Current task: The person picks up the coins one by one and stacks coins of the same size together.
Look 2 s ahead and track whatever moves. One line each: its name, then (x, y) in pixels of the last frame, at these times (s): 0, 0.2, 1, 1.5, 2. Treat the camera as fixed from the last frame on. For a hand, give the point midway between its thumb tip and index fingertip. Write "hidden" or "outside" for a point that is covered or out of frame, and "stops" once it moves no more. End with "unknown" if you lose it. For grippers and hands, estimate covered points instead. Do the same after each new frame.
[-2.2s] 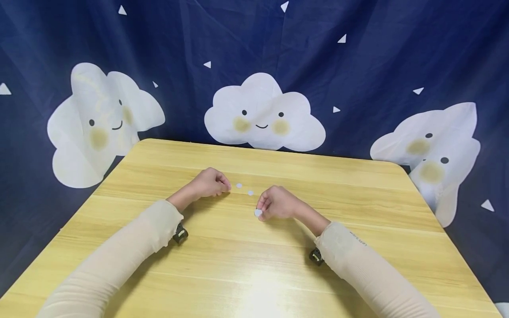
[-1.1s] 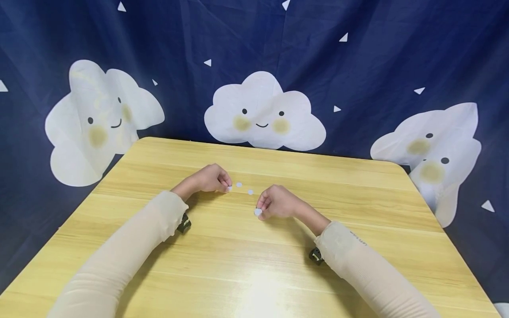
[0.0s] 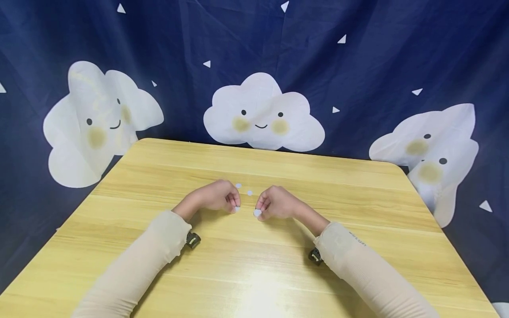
right hand: (257, 217) (257, 217) (258, 217) (257, 209) (251, 194)

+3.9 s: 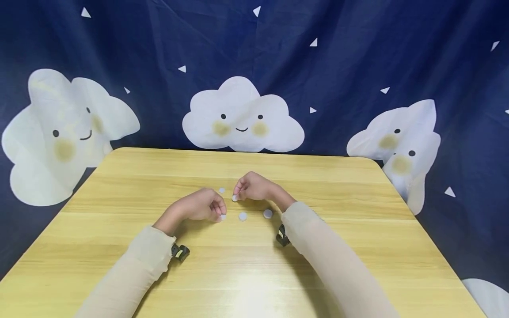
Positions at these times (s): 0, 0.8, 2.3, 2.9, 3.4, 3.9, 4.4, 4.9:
small silver coin: (235, 199) (232, 209) (224, 216) stops
right hand: (235, 199) (231, 208) (225, 215) (224, 213) (225, 200) (222, 193) stops

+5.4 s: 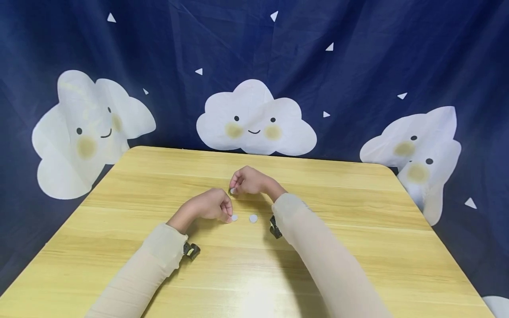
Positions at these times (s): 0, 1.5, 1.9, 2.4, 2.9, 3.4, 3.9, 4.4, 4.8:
small silver coin: (233, 191) (238, 214) (236, 214) stops
right hand: (231, 192) (237, 212) (237, 213) (236, 214) (236, 213) (236, 218) stops

